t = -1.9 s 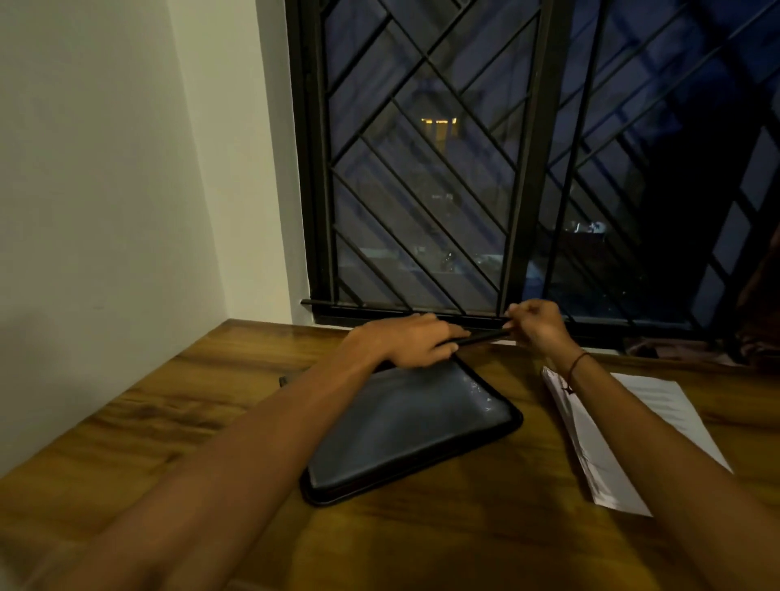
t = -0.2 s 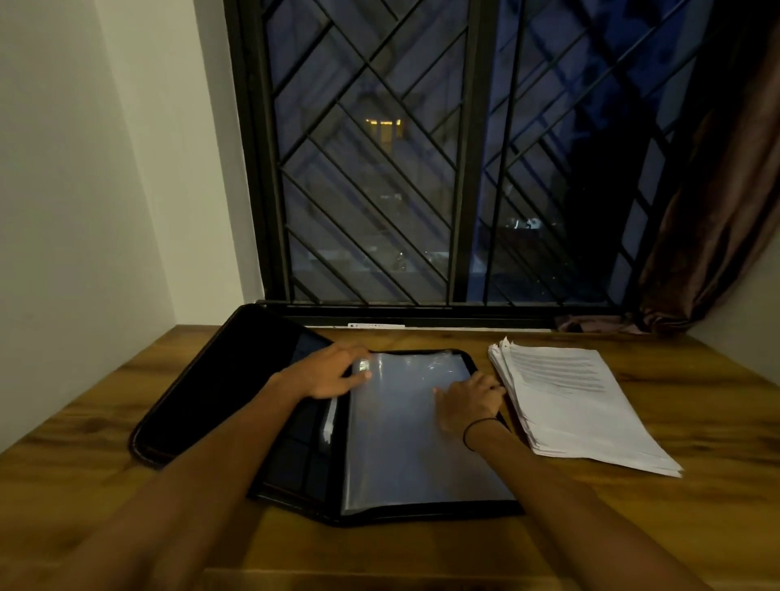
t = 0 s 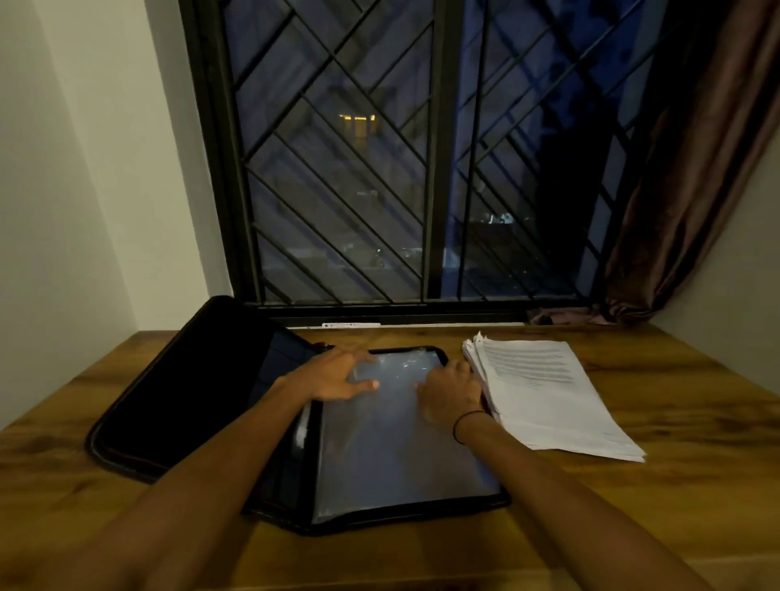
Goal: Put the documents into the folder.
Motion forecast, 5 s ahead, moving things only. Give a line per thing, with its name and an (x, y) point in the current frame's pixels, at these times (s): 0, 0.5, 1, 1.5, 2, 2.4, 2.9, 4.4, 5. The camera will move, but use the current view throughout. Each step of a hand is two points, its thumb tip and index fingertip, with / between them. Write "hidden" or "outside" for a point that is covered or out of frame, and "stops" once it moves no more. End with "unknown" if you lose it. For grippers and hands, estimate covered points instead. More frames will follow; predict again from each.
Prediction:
stapled white printed document: (545, 395) (538, 390) (533, 386) (453, 342) (370, 338) (379, 303) (432, 288) (390, 290) (381, 327)
left hand: (375, 386)/(372, 360) (407, 398)/(400, 366) (412, 401)/(409, 372) (393, 317)/(411, 334) (366, 313)/(368, 313) (351, 285)/(372, 305) (390, 364)/(382, 357) (367, 335)/(367, 334) (365, 320)/(362, 315)

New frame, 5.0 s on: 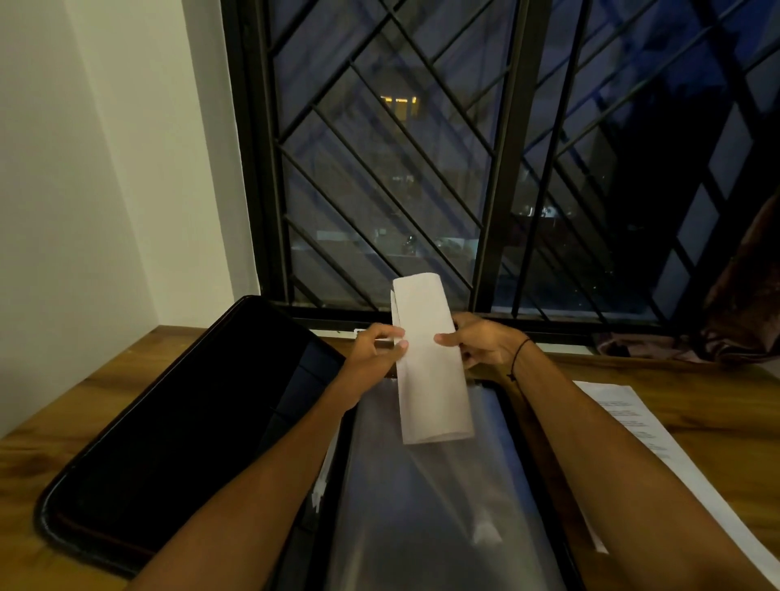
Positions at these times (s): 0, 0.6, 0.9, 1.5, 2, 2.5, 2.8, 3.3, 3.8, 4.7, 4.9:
stapled white printed document: (429, 359) (426, 368) (426, 374) (425, 398) (430, 412) (426, 457) (425, 487) (427, 496) (399, 474) (261, 484) (261, 432)
left hand: (406, 342)/(403, 335) (410, 332)/(398, 329) (420, 333)/(407, 330) (449, 378)/(441, 371) (440, 374)/(441, 365) (418, 376)/(428, 367) (415, 375)/(421, 367) (411, 384)/(410, 368) (363, 336)/(374, 363) (318, 381)/(331, 368) (355, 405)/(365, 395)
right hand: (430, 344)/(430, 331) (392, 323)/(432, 318) (433, 329)/(438, 323) (452, 373)/(458, 370) (462, 369)/(456, 342) (457, 367)/(446, 368) (440, 375)/(446, 384) (463, 375)/(460, 384) (480, 347)/(421, 395) (306, 457)/(304, 420) (373, 434)/(364, 423)

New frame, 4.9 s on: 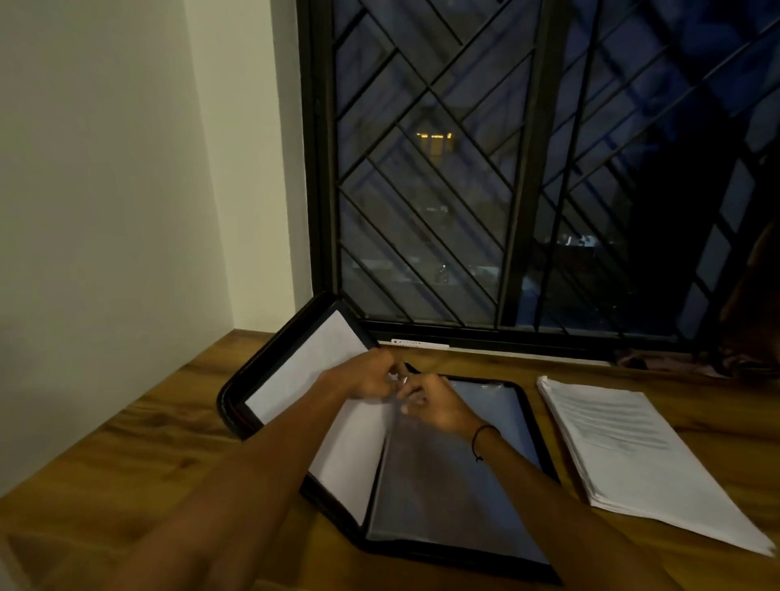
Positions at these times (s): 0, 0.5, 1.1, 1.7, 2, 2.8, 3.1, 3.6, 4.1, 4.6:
stapled white printed document: (634, 453) (634, 453) (619, 451) (522, 407) (514, 397) (483, 378) (469, 384) (462, 380) (534, 344) (532, 310)
left hand: (396, 388)/(404, 382) (474, 406)/(473, 392) (563, 393)/(535, 409) (497, 361)/(496, 357) (495, 355)/(490, 344) (447, 339)/(446, 332) (457, 309)/(457, 335) (452, 327)/(461, 335) (455, 406)/(440, 387) (451, 381)/(445, 376)
right hand: (410, 413)/(403, 404) (503, 384)/(496, 384) (587, 406)/(621, 412) (554, 391)/(583, 395) (537, 377)/(539, 362) (513, 355)/(512, 344) (509, 327)/(476, 344) (463, 360)/(466, 352) (535, 332)/(546, 325) (533, 304)/(548, 295)

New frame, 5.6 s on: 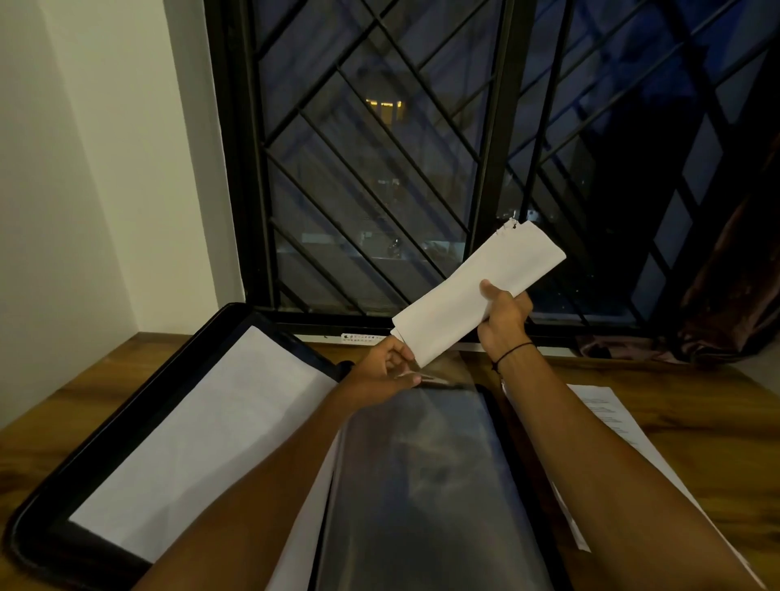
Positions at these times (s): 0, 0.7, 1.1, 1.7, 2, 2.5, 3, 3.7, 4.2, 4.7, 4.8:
stapled white printed document: (478, 294) (462, 297) (457, 306) (451, 308) (423, 361) (423, 382) (415, 406) (411, 413) (420, 441) (418, 474) (417, 490)
left hand: (415, 377)/(407, 361) (412, 384)/(405, 369) (416, 384)/(404, 361) (406, 373)/(400, 348) (402, 363)/(393, 343) (394, 343)/(392, 336) (424, 358)/(427, 355) (443, 384)/(441, 380) (442, 381)/(444, 368) (413, 379)/(422, 368) (415, 379)/(425, 368)
right hand: (478, 285)/(495, 274) (463, 289)/(479, 282) (459, 297)/(475, 288) (450, 294)/(469, 282) (418, 335)/(438, 309) (398, 317)/(419, 337) (432, 325)/(443, 325) (444, 371)/(452, 330) (447, 358)/(444, 353) (440, 368)/(437, 376) (428, 369)/(432, 381)

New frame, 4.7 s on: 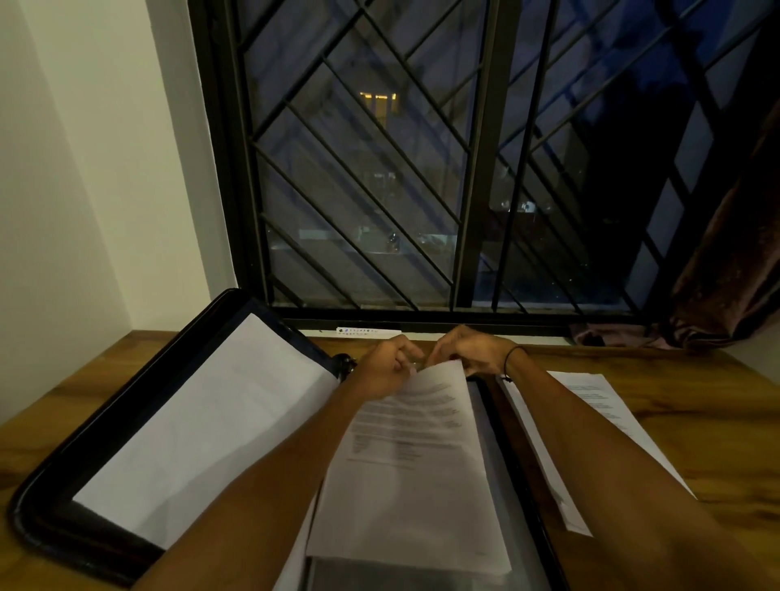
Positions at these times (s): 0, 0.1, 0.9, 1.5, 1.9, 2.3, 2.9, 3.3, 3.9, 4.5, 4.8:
black zip folder with clear sleeves: (324, 475) (324, 476) (317, 493) (322, 487) (324, 488) (329, 480) stops
stapled white printed document: (412, 463) (410, 478) (404, 481) (243, 457) (209, 446) stops
stapled white printed document: (609, 429) (609, 429) (609, 429) (609, 429) (609, 429) (609, 429) (547, 442) (507, 425) (472, 365) (422, 327) (424, 305)
left hand: (406, 370)/(416, 359) (408, 370)/(418, 358) (422, 350)/(413, 382) (238, 352)/(234, 306) (358, 394)/(357, 389) (468, 389)/(469, 394) (510, 396)/(497, 386) (482, 385)/(479, 375) (459, 304)/(459, 305) (426, 322)/(412, 310) (401, 292)/(418, 307)
right hand: (433, 359)/(430, 366) (420, 360)/(425, 371) (464, 343)/(421, 403) (301, 450)/(309, 392) (370, 408)/(367, 412) (504, 377)/(505, 382) (534, 387)/(556, 393) (545, 402)/(554, 405) (504, 299)/(472, 308) (420, 331)/(431, 327) (423, 325)/(433, 308)

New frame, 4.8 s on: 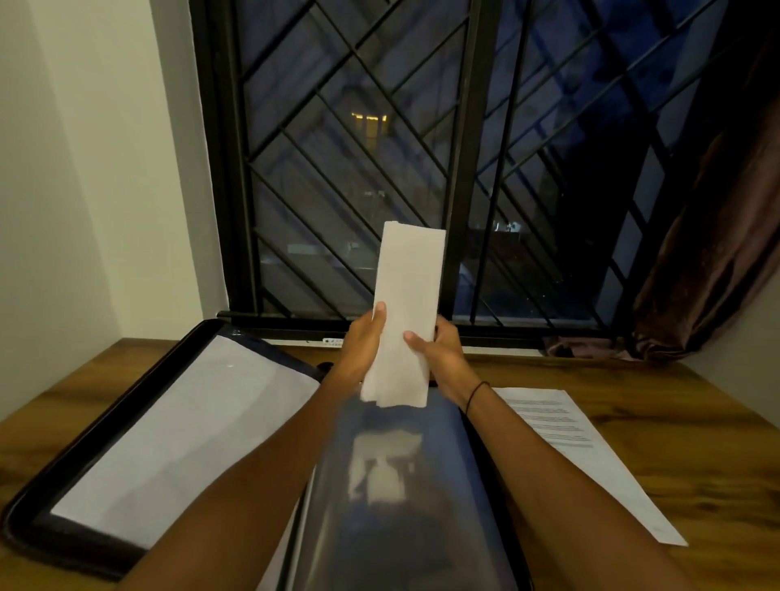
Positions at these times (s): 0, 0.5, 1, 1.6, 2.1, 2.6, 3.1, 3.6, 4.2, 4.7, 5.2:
stapled white printed document: (403, 314) (462, 310) (467, 291) (408, 290) (387, 330) (386, 359) (398, 375) (391, 390) (388, 380) (382, 354) (379, 374)
left hand: (383, 303)/(398, 317) (388, 417)/(368, 394) (392, 392)/(380, 382) (378, 376)/(375, 378) (373, 364)/(365, 366) (379, 352)/(368, 344) (383, 358)/(374, 347) (398, 369)/(389, 365) (398, 363)/(398, 364) (368, 365)/(359, 372) (356, 362)/(344, 335)
right hand: (403, 334)/(413, 319) (453, 328)/(466, 319) (455, 307)/(468, 299) (402, 307)/(413, 298) (389, 344)/(400, 324) (368, 327)/(400, 341) (378, 339)/(413, 335) (416, 347)/(419, 341) (432, 364)/(424, 356) (427, 341)/(427, 326) (417, 347)/(423, 320)

